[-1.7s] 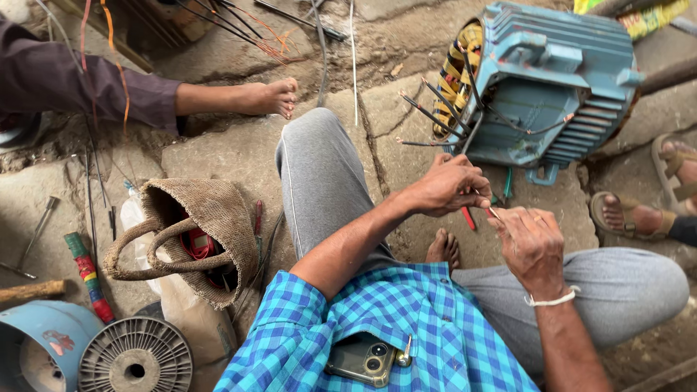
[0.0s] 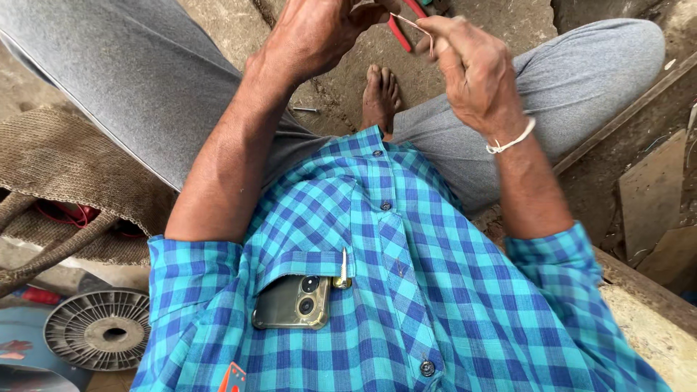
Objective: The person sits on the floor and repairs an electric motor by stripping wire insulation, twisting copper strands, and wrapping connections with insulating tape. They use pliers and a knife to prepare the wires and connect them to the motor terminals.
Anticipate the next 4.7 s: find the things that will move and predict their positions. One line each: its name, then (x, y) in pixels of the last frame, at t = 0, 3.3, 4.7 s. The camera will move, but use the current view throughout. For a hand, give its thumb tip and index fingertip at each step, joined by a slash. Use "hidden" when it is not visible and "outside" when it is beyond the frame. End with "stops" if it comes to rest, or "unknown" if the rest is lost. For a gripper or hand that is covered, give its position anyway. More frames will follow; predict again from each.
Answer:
black-sleeved motor lead with bare copper end: (407, 22) (429, 25) outside
left hand: (386, 14)/(388, 5) (395, 9)/outside outside
right hand: (438, 36)/(422, 20) (443, 29)/(424, 43) (436, 1)/outside

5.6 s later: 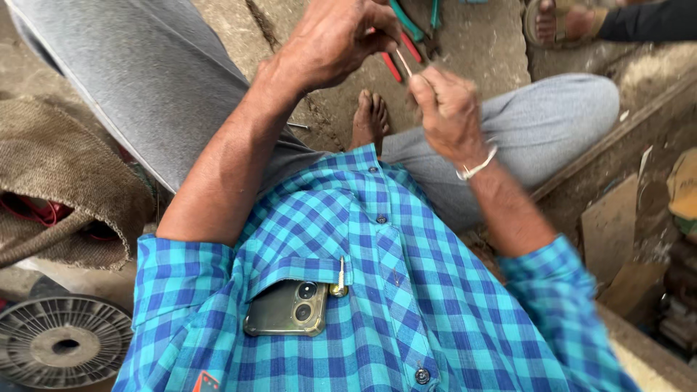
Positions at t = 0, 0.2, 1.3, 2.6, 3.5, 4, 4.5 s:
black-sleeved motor lead with bare copper end: (403, 61) (409, 67) (371, 70) (377, 29) (409, 35) (417, 34) (381, 71)
right hand: (414, 83)/(412, 71) (412, 88)/(395, 89) (379, 98)/(366, 95) (381, 98)/(371, 98) (423, 44)/(415, 48) (453, 39)/(444, 43) (388, 100)/(383, 101)

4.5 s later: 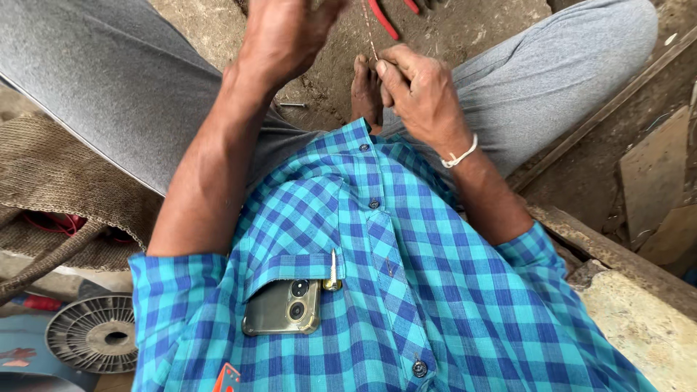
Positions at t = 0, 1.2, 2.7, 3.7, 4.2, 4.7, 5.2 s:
black-sleeved motor lead with bare copper end: (369, 30) (342, 50) hidden outside outside outside outside
small steel bolt: (292, 106) (292, 106) (292, 106) hidden hidden outside outside
right hand: (380, 64)/(376, 64) (342, 75)/(337, 77) (377, 39)/(365, 73) (319, 47)/(304, 55) outside/(326, 1) (374, 6)/outside outside

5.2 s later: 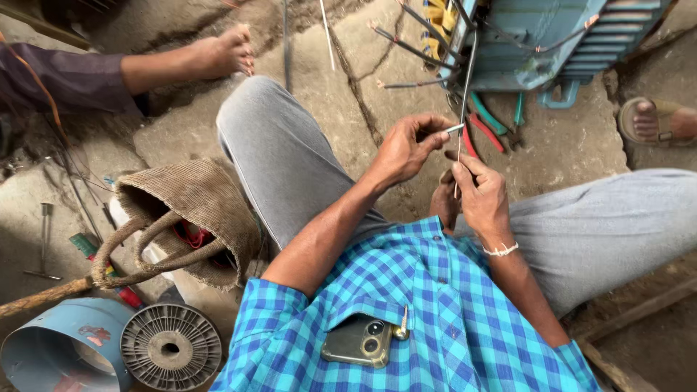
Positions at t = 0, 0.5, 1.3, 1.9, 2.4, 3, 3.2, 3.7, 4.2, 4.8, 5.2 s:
black-sleeved motor lead with bare copper end: (465, 100) (471, 157) (469, 168) (474, 83) (481, 80) (462, 138) (453, 139) (448, 140) (436, 141) (431, 147) (431, 143)
small steel bolt: (453, 128) (459, 137) (468, 150) (471, 139) (479, 144) (476, 141) (468, 139) (469, 141) (457, 148) (444, 148) (446, 147)
left hand: (447, 134)/(453, 128) (450, 141)/(441, 138) (463, 153)/(457, 149) (455, 144)/(458, 137) (451, 149)/(473, 134) (455, 149)/(462, 148) (445, 145)/(450, 145) (441, 146)/(444, 136) (433, 145)/(436, 135) (422, 145)/(428, 134) (420, 146)/(423, 131)
right hand: (456, 163)/(451, 151) (482, 180)/(470, 167) (466, 195)/(460, 183) (457, 170)/(454, 160) (473, 95)/(486, 97) (481, 136)/(490, 146) (468, 143)/(474, 151) (457, 156)/(458, 138) (449, 156)/(448, 138) (432, 163)/(435, 143) (438, 154)/(435, 138)

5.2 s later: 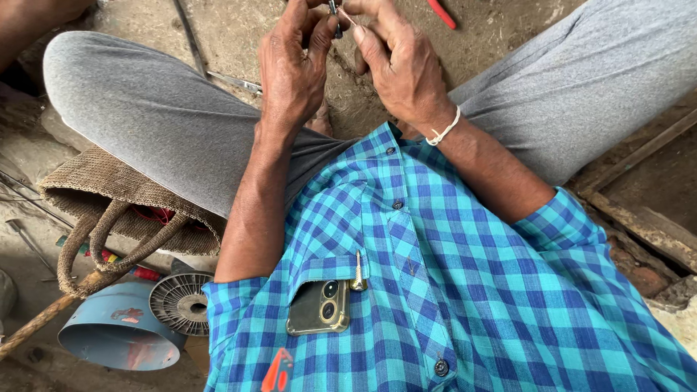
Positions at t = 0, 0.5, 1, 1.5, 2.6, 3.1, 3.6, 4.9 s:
black-sleeved motor lead with bare copper end: (344, 14) (344, 11) (335, 18) (346, 18) (346, 34) (385, 34) (398, 28) (414, 12)
red-handled pliers: (441, 12) (441, 12) (441, 12) (441, 12) (441, 12) (441, 12) hidden (429, 79)
left hand: (336, 22)/outside (337, 23)/outside (324, 15)/outside (365, 53)/outside (337, 26)/(336, 30) (340, 14)/(352, 40) (382, 27)/(382, 46) (403, 13)/(402, 21)
right hand: (358, 27)/(349, 3) (357, 26)/(349, 6) (348, 42)/(338, 21) (364, 33)/(352, 12) (369, 55)/(360, 34) unknown

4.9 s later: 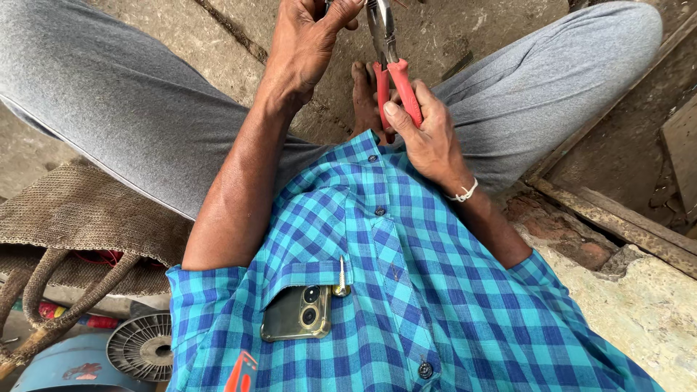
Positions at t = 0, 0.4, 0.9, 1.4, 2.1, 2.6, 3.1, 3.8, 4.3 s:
black-sleeved motor lead with bare copper end: (368, 3) (365, 4) (362, 6) (359, 7) (350, 14) hidden hidden hidden hidden
red-handled pliers: (392, 71) (396, 61) (391, 56) (378, 56) (371, 58) (371, 62) (388, 62) (378, 60) (383, 57)
left hand: (358, 3)/(358, 13) (364, 1)/(363, 9) (367, 5)/(367, 3) outside/(357, 9) outside outside/(364, 12) (319, 13)/(319, 33) (321, 11)/(326, 16) unknown
right hand: (386, 104)/(393, 103) (389, 96)/(394, 93) (377, 97)/(390, 79) (362, 90)/(364, 63) (357, 93)/(354, 79) (360, 92)/(354, 81) (386, 76)/(369, 63) (377, 69)/(356, 73) (380, 72)/(361, 68)

